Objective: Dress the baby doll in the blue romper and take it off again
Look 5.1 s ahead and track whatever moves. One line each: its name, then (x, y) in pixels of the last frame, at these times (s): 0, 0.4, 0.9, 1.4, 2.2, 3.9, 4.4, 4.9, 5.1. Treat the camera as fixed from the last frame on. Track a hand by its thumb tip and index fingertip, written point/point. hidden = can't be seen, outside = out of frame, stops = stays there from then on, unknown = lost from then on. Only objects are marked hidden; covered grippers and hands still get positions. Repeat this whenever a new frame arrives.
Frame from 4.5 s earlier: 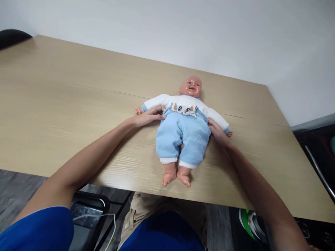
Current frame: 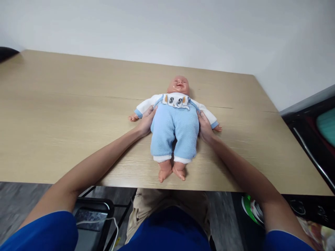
left hand: (158, 105)/(161, 108) (157, 105)/(158, 108) (153, 103)/(154, 106) (152, 105)/(154, 108) (145, 114)/(146, 112) unknown

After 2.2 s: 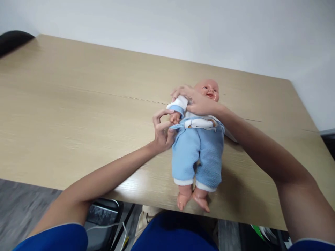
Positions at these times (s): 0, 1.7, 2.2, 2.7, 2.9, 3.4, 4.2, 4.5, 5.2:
blue romper with elephant bib: (198, 150) (197, 146) (196, 145) (196, 143) (195, 143) (195, 144) (194, 145) stops
right hand: (183, 109)/(173, 104) (196, 107)/(195, 111) (199, 103)/(198, 108) (195, 105)/(199, 111) (197, 107)/(203, 111) (200, 109)/(205, 111) (241, 132)/(252, 121) (229, 120)/(235, 105) (225, 122)/(220, 122)

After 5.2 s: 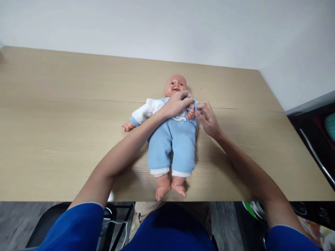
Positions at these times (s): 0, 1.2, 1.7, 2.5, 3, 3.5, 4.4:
left hand: (192, 101)/(189, 103) (189, 102)/(190, 97) (186, 102)/(190, 99) (185, 103)/(179, 99) (153, 118)/(152, 121) (154, 115)/(150, 116) (198, 121)/(203, 108)

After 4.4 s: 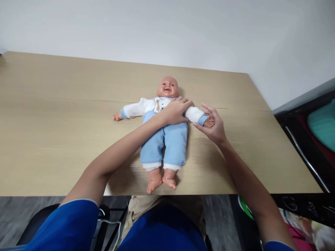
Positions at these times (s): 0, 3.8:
right hand: (194, 124)/(202, 104) (185, 133)/(185, 134)

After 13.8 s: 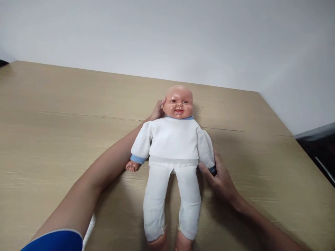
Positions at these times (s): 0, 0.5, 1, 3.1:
baby doll in white top: (174, 155) (174, 150) (174, 150) (173, 136)
right hand: (199, 162)/(203, 148) (199, 165)/(205, 148) (200, 165)/(205, 148) (224, 242)/(224, 224)

